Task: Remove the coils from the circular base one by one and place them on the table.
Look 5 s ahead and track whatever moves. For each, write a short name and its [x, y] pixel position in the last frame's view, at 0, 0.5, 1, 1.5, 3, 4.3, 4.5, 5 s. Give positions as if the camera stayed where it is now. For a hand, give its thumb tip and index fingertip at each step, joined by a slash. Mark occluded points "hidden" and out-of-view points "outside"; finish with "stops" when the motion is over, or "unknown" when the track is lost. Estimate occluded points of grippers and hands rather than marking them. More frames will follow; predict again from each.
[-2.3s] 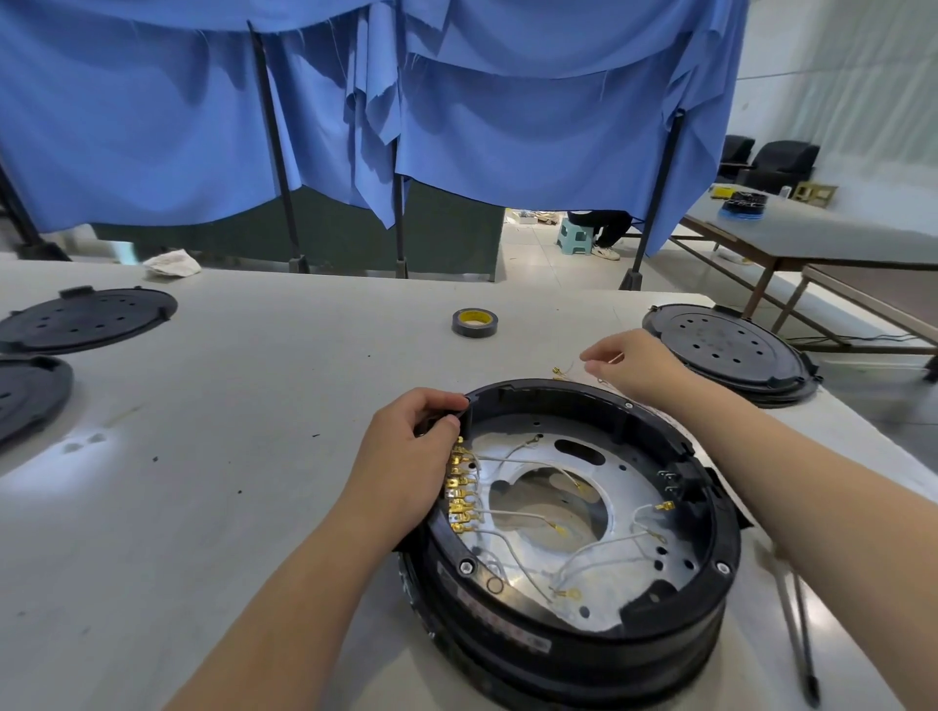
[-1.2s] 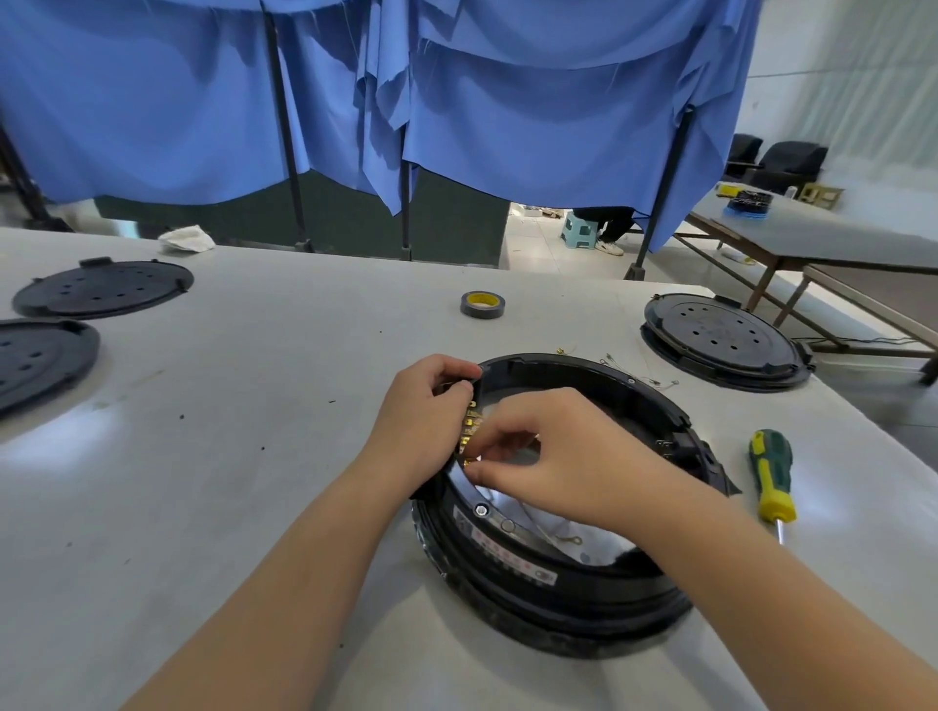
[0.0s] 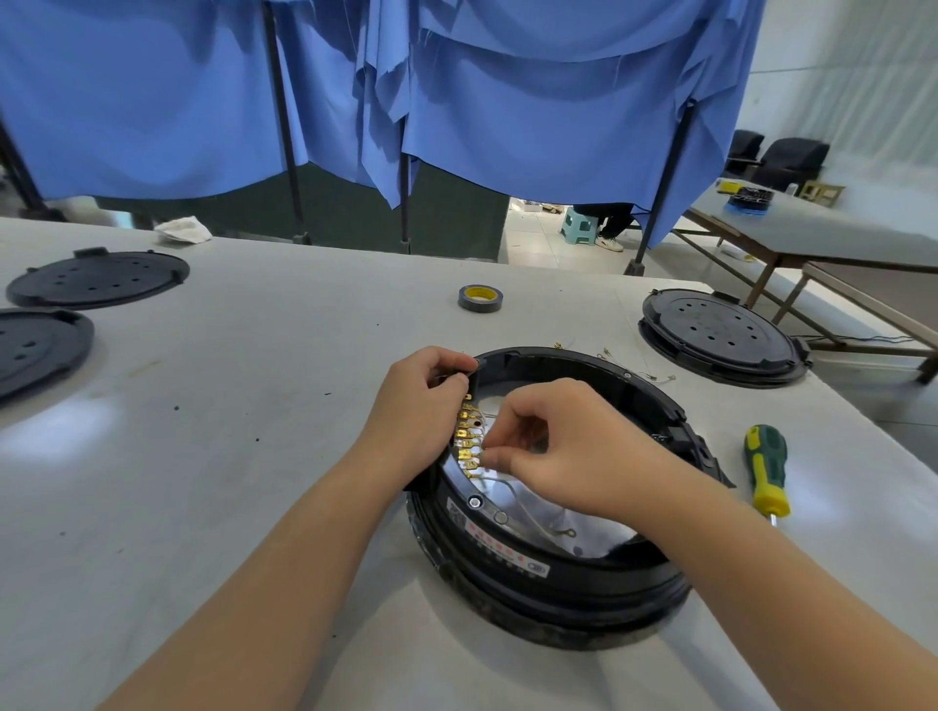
thin white coil wire with brass terminals: [501, 471] [553, 384] [629, 352] [629, 361] stops
thin white coil wire with brass terminals: [530, 418] [530, 418] [530, 418] [530, 418] hidden hidden [556, 458] [557, 457]
right hand: [478, 457]/[488, 458] [509, 351]/[506, 344] [597, 339]/[593, 338] [592, 335]/[581, 334] [459, 408]/[461, 411] [483, 415]/[464, 417] [469, 428]/[459, 426] [456, 428]/[466, 439]

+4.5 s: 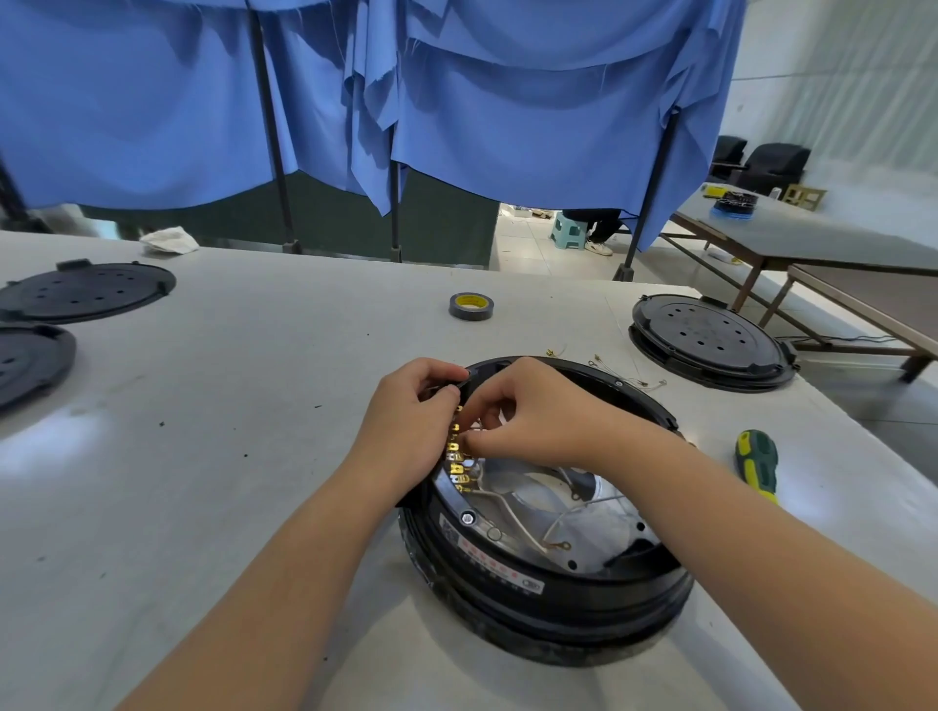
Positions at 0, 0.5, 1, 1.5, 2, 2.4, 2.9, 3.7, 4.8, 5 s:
thin white coil wire with brass terminals: [550, 469] [550, 469] [548, 470] [549, 468] [553, 463] [557, 472] [559, 474] [561, 473] [556, 492] [553, 491]
right hand: [461, 440]/[451, 438] [448, 440]/[459, 452] [454, 442]/[458, 450] [457, 442]/[461, 451] [458, 436]/[454, 433] [462, 458]/[454, 460] [461, 460]/[463, 469] [465, 461]/[466, 470] [461, 462]/[463, 463] [452, 453]/[464, 450]

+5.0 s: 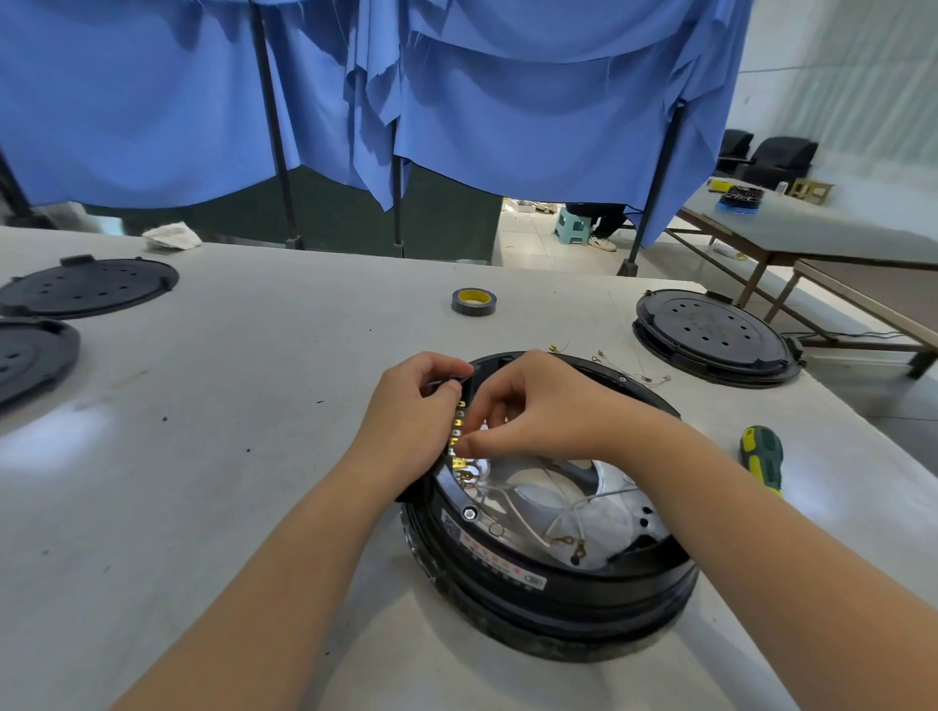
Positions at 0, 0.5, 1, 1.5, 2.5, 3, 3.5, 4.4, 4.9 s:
thin white coil wire with brass terminals: [555, 487] [553, 486] [567, 483] [568, 482] [576, 468] [612, 340] [641, 345] [626, 357] [626, 357]
right hand: [454, 449]/[467, 445] [454, 478]/[462, 478] [455, 483]/[471, 486] [458, 483]/[472, 484] [464, 466]/[485, 464] [542, 289]/[553, 287] [594, 300]/[601, 301] [554, 314]/[559, 316] [475, 418]/[476, 421]

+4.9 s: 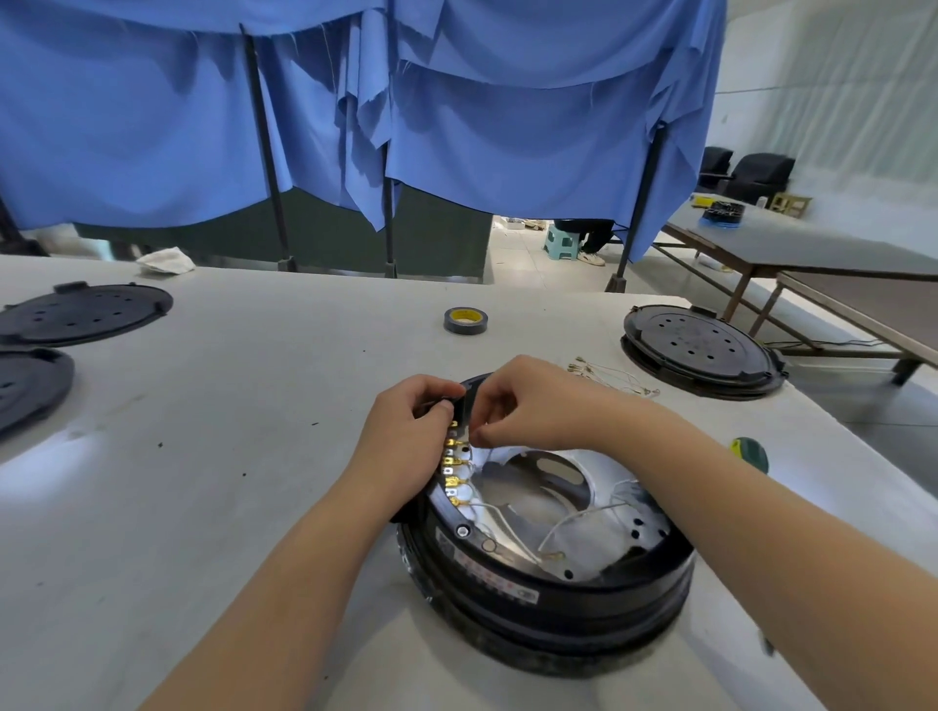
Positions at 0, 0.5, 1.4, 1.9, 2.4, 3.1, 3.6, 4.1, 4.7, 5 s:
right hand: [469, 436]/[470, 440] [449, 440]/[449, 443] [450, 440]/[451, 449] [460, 438]/[461, 453] [458, 440]/[461, 444] [453, 443]/[457, 448] [450, 442]/[456, 442] [461, 457]/[459, 460] [454, 461]/[460, 468] [461, 457]/[467, 464]

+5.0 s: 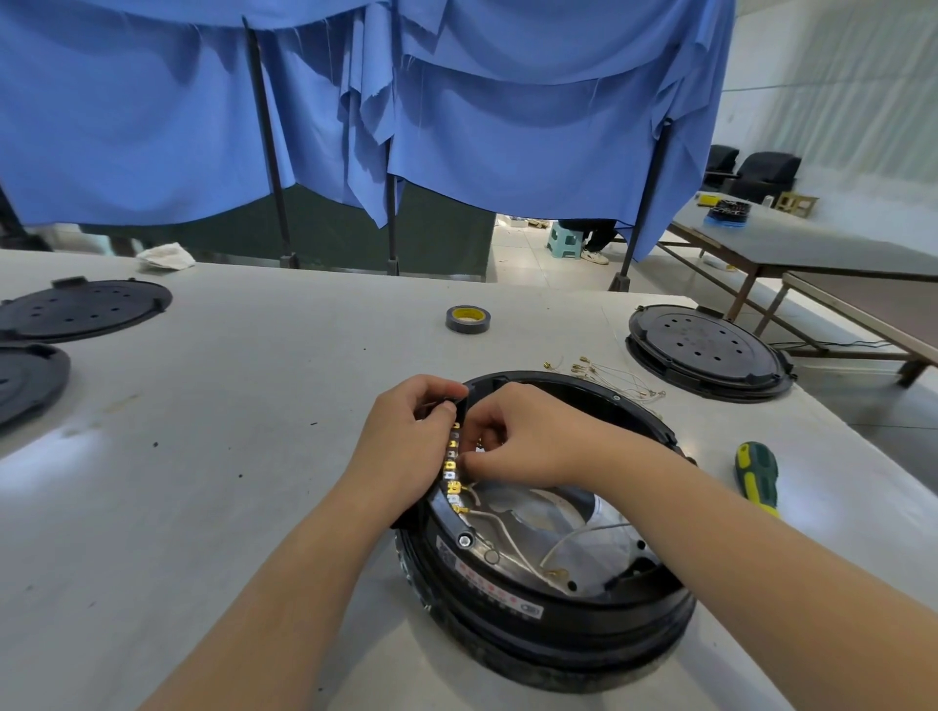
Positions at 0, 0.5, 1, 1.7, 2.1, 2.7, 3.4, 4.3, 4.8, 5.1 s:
right hand: [462, 461]/[469, 468] [459, 436]/[469, 449] [459, 484]/[455, 494] [453, 483]/[466, 490] [450, 481]/[464, 490] [457, 479]/[463, 488] [458, 506]/[458, 504] [453, 498]/[470, 504] [463, 498]/[471, 504] [467, 500]/[475, 502]

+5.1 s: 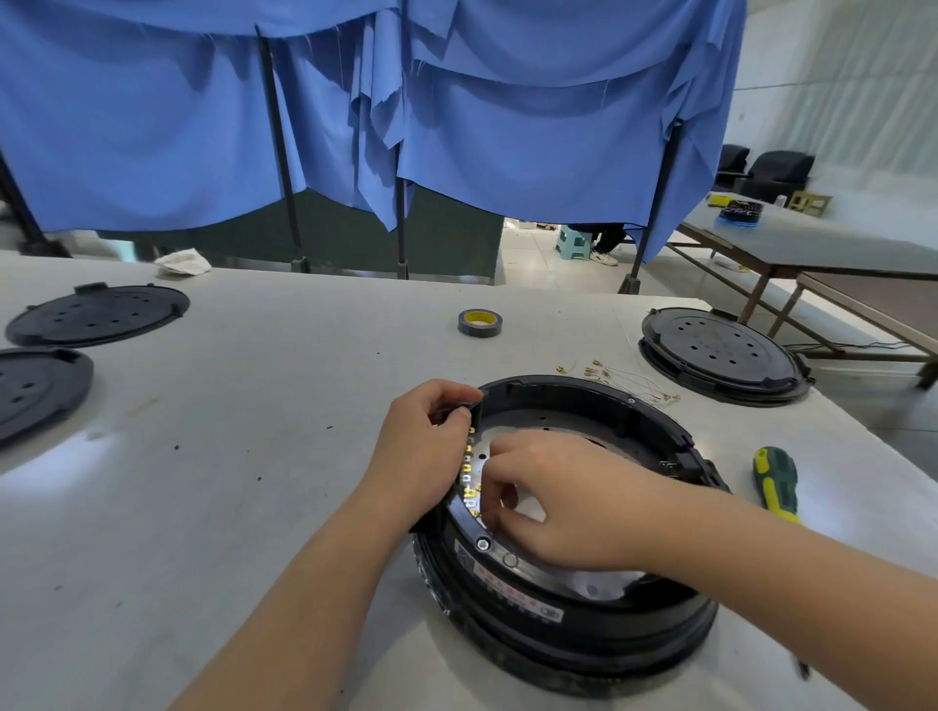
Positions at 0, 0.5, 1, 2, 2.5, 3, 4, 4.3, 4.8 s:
thin white coil wire with brass terminals: hidden hidden hidden [622, 457] [623, 462] [621, 464] [617, 467] [615, 465] [603, 453]
left hand: [459, 407]/[486, 394] [460, 405]/[486, 392] [461, 404]/[485, 390] [462, 406]/[487, 391] [464, 404]/[487, 389] [465, 406]/[488, 388] [470, 424]/[494, 385] [482, 442]/[509, 385] [490, 426]/[516, 392]

